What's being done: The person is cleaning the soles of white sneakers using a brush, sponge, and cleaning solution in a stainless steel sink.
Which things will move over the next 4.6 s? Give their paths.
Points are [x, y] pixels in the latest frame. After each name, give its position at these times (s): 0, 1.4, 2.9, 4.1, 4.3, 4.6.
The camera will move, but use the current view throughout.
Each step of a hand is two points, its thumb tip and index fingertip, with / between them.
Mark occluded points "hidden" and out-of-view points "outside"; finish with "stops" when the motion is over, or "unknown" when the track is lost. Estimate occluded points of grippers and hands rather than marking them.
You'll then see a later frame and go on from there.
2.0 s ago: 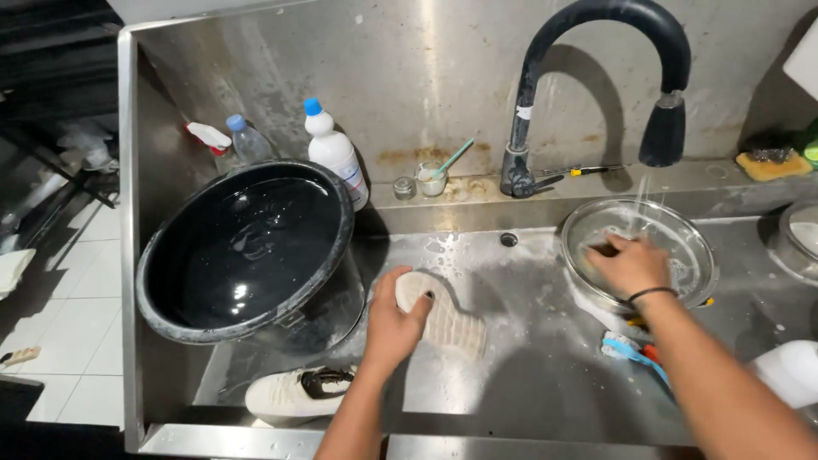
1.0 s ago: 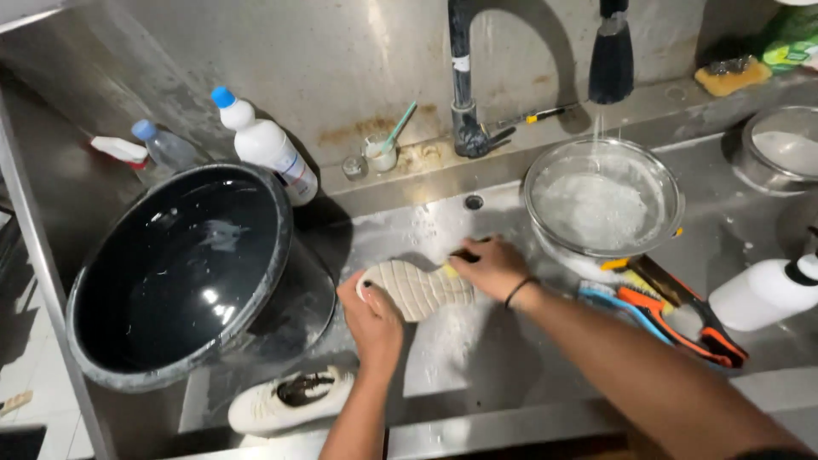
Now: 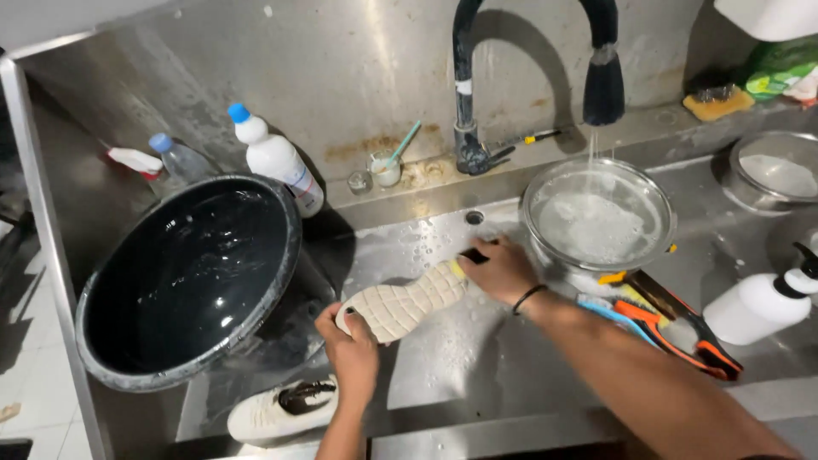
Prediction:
white sneaker with grooved sole: [404, 303] [408, 325] [410, 318] [433, 302] stops
wooden brush with yellow bristles: [470, 258] [426, 289] [522, 215] [453, 241] [446, 259] [460, 234]
left hand: [349, 317]/[339, 307] [418, 366]/[395, 314] [410, 372]/[386, 317] [440, 353]/[407, 302] stops
right hand: [462, 262]/[469, 252] [424, 286]/[423, 277] [509, 219]/[508, 212] [442, 241]/[437, 242] [435, 277]/[435, 265] [447, 248]/[453, 236]

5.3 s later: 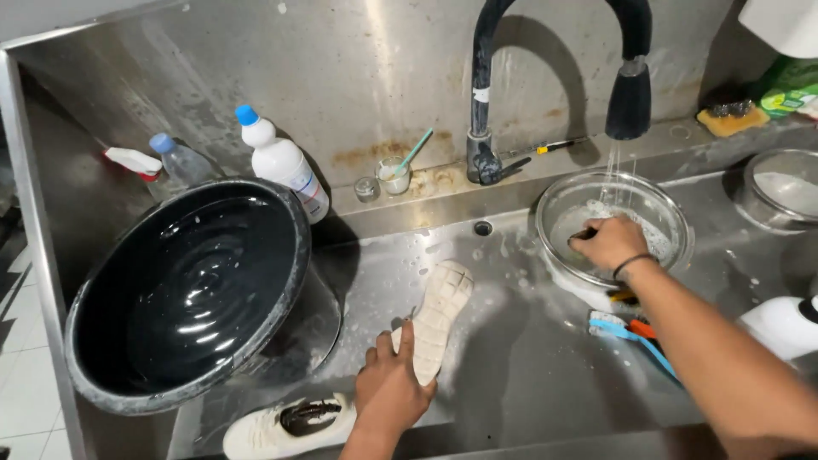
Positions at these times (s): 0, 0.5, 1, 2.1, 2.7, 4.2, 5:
white sneaker with grooved sole: [435, 322] [431, 330] [436, 318] [453, 319] [456, 321] [447, 323] [453, 310]
wooden brush with yellow bristles: [583, 236] [441, 293] [460, 257] [490, 319] [595, 241] [550, 339] [609, 372]
orange scrub brush: [644, 331] [644, 331] [644, 331] [644, 331] [644, 331] [644, 331] [665, 343]
left hand: [435, 378]/[406, 319] [438, 386]/[410, 320] [439, 376]/[407, 317] [462, 359]/[431, 329] [411, 336]/[411, 293] [414, 330]/[404, 314] [420, 354]/[410, 303]
right hand: [569, 240]/[581, 221] [442, 278]/[444, 249] [451, 278]/[447, 259] [480, 312]/[478, 291] [574, 244]/[588, 228] [531, 365]/[536, 342] [681, 363]/[688, 366]

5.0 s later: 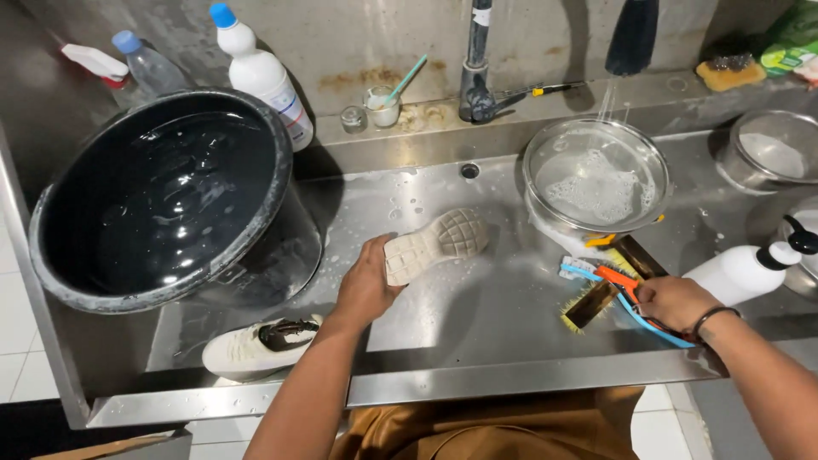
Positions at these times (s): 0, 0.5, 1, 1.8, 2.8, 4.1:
white sneaker with grooved sole: [435, 247] [428, 241] [427, 246] [403, 284] [407, 275] [403, 277]
orange scrub brush: [630, 287] [632, 198] [515, 191] [441, 226] [431, 219] [424, 248]
left hand: [400, 287]/[393, 237] [410, 280]/[391, 232] [408, 289]/[392, 238] [393, 332]/[364, 290] [396, 323]/[367, 289] [399, 328]/[369, 292]
right hand: [642, 308]/[648, 311] [647, 206]/[654, 212] [537, 205]/[535, 197] [437, 232]/[449, 235] [440, 222]/[446, 230] [450, 248]/[451, 250]

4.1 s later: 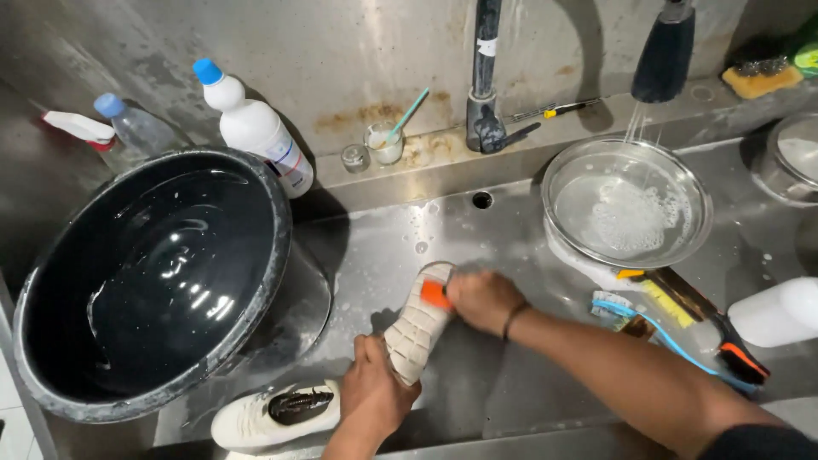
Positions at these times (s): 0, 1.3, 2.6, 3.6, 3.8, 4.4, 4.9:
white sneaker with grooved sole: [417, 326] [424, 319] [435, 302] [425, 308] stops
orange scrub brush: [437, 295] [446, 334] [474, 261] [434, 268] [443, 249] [437, 247] [420, 279]
left hand: [417, 384]/[382, 346] [417, 375]/[385, 341] [434, 345]/[401, 296] [440, 341]/[400, 305] stops
right hand: [465, 288]/[466, 291] [462, 325]/[472, 326] [470, 286]/[469, 283] [442, 282]/[452, 286] [431, 261]/[446, 282] [432, 261]/[447, 270] [428, 296]/[446, 298]

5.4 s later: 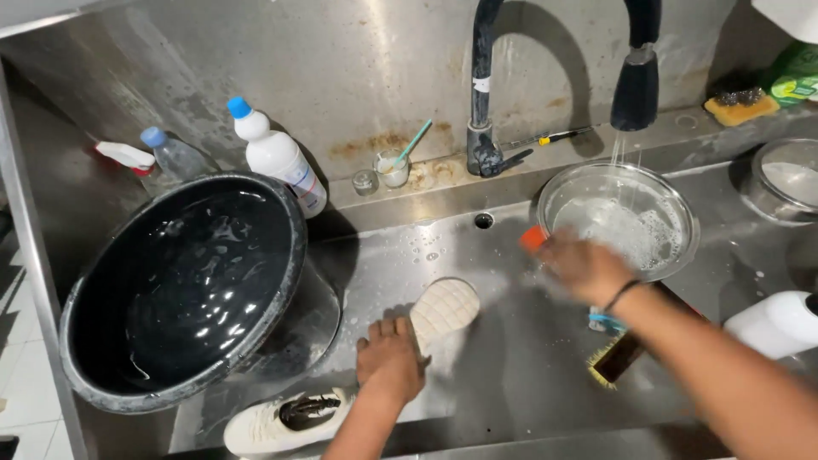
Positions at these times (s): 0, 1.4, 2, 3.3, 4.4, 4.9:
orange scrub brush: [537, 241] [453, 275] [462, 267] [459, 268] [463, 282] [462, 281]
left hand: [423, 362]/[402, 323] [453, 327]/[428, 273] [455, 328]/[427, 277] [453, 326]/[425, 282] [457, 332]/[424, 288] [460, 333]/[426, 293]
right hand: [540, 255]/[534, 248] [469, 284]/[455, 267] [468, 277]/[459, 262] [467, 279]/[457, 259] [477, 296]/[459, 270] [476, 297]/[461, 275]

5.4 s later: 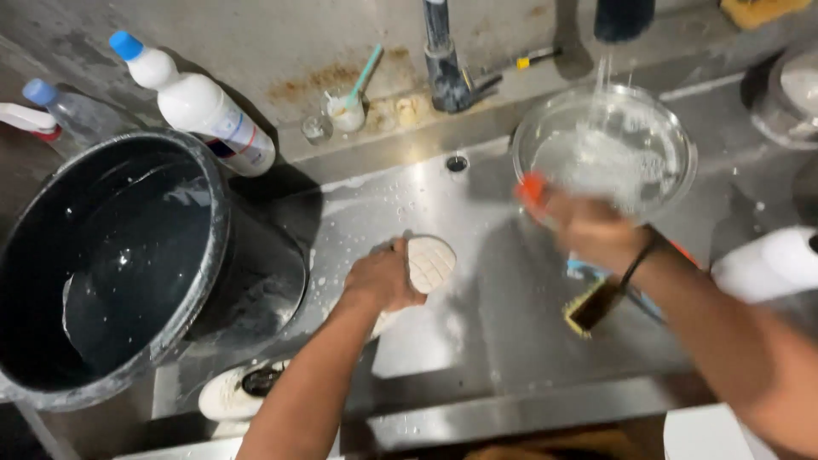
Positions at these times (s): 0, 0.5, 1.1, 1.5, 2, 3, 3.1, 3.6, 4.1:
white sneaker with grooved sole: [409, 281] [387, 273] [386, 267] [387, 265] [393, 279] [389, 257] [390, 258] [388, 268] [386, 275]
orange scrub brush: [534, 193] [468, 256] [433, 231] [449, 248] [560, 165] [449, 239] [441, 233] [419, 226] [427, 245]
left hand: [426, 299]/[400, 251] [434, 289]/[404, 233] [429, 281]/[398, 243] [425, 276]/[396, 240] [419, 292]/[386, 235] [405, 275]/[386, 245] [407, 277]/[388, 246] [419, 280]/[383, 244] [423, 290]/[378, 258]
right hand: [549, 207]/[536, 213] [489, 249]/[480, 236] [448, 244]/[433, 220] [467, 265]/[446, 239] [566, 182]/[563, 168] [463, 248]/[445, 225] [460, 238]/[447, 223] [437, 243]/[423, 222] [445, 258]/[434, 248]

